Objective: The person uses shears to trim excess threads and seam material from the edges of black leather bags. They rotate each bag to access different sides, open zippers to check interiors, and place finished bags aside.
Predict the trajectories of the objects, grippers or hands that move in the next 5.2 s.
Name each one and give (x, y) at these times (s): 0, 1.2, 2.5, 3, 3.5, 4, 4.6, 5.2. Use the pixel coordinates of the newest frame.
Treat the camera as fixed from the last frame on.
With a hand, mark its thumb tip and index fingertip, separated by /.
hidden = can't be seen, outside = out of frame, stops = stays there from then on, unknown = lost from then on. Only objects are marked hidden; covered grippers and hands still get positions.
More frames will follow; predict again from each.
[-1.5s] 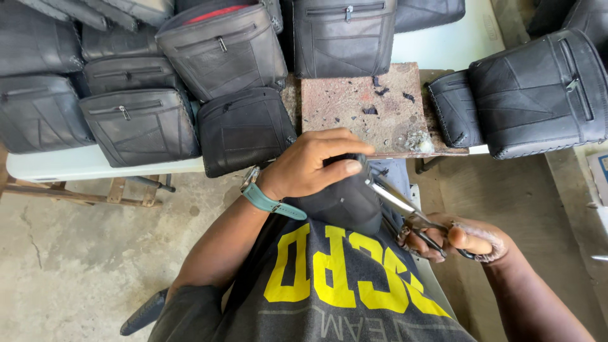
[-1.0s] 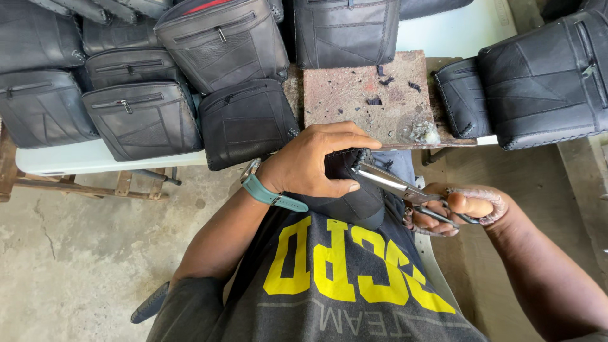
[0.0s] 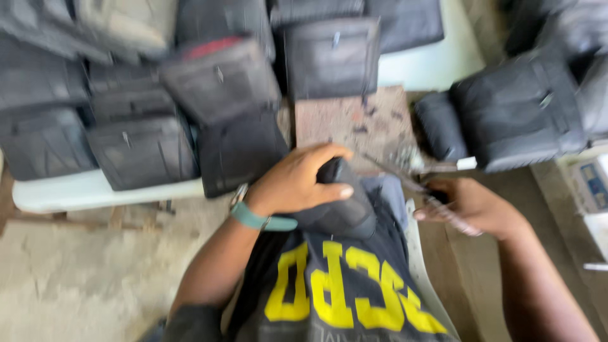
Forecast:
black leather bag with red lining: (337, 204) (326, 143) (337, 155) (342, 163) (338, 181) (314, 180) (322, 191) (330, 196)
metal shears with cloth-wrapped handle: (423, 192) hidden hidden hidden (370, 141) stops
left hand: (346, 194)/(347, 154) (249, 91)/(307, 64) (307, 155)/(313, 101) (313, 157)/(313, 141) (316, 151)/(315, 140) (292, 116)/(295, 112) (322, 172)/(333, 145) (334, 158)/(336, 144)
right hand: (420, 221)/(425, 204) (371, 167)/(404, 117) (395, 132)/(390, 108) (356, 137)/(370, 105) (323, 150)/(324, 143) (345, 191)/(338, 139) (349, 159)/(350, 152) (357, 160)/(351, 177)

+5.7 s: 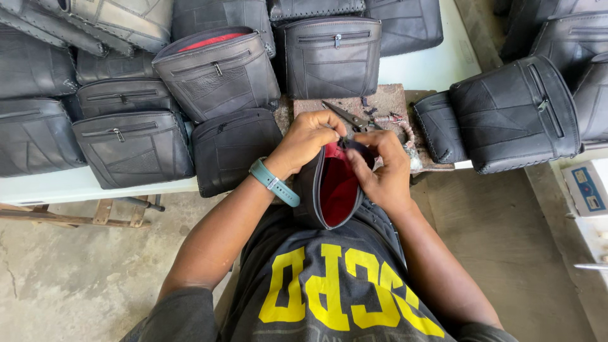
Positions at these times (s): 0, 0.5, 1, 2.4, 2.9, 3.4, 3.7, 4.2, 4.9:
black leather bag with red lining: (329, 186) (329, 186) (327, 186) (342, 195) (348, 206) (348, 204) (350, 202) (352, 199) (341, 183)
metal shears with cloth-wrapped handle: (372, 126) (372, 126) (372, 126) (450, 174) (404, 230) (400, 217) (402, 216) (402, 218) (413, 172)
left hand: (336, 136)/(342, 133) (339, 144)/(338, 141) (341, 138)/(337, 138) (352, 159)/(349, 140) (365, 169)/(363, 151) (365, 168)/(365, 152) (366, 169)/(366, 152) (367, 167)/(366, 151) (351, 133)/(354, 127)
right hand: (348, 154)/(359, 141) (342, 156)/(352, 144) (341, 159)/(354, 147) (434, 217)/(433, 195) (425, 233)/(411, 263) (409, 226)/(411, 244) (412, 224)/(420, 243) (395, 242)/(411, 241) (412, 189)/(426, 176)

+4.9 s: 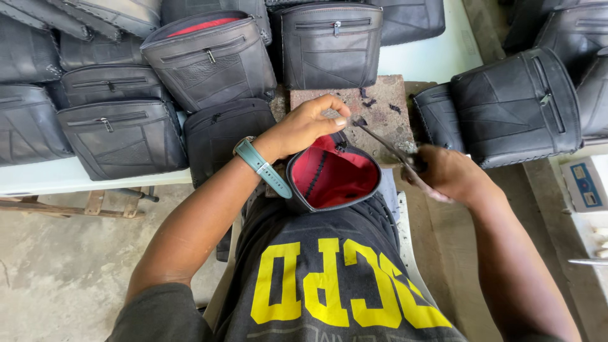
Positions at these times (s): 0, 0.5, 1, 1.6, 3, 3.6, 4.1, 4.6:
black leather bag with red lining: (333, 175) (322, 165) (327, 160) (328, 156) (310, 153) (307, 157) (305, 160) (303, 162)
metal shears with cloth-wrapped handle: (407, 162) (367, 118) (401, 129) stops
left hand: (342, 123)/(346, 117) (316, 106)/(315, 97) (315, 125)/(320, 106) (311, 118)/(316, 101) (291, 108)/(293, 115) (289, 110)/(293, 119) stops
right hand: (405, 179)/(420, 166) (359, 144)/(373, 118) (336, 118)/(346, 110) (338, 118)/(341, 106) (315, 129)/(323, 110) (310, 127)/(315, 112) (308, 127)/(312, 116) (315, 124)/(319, 116)

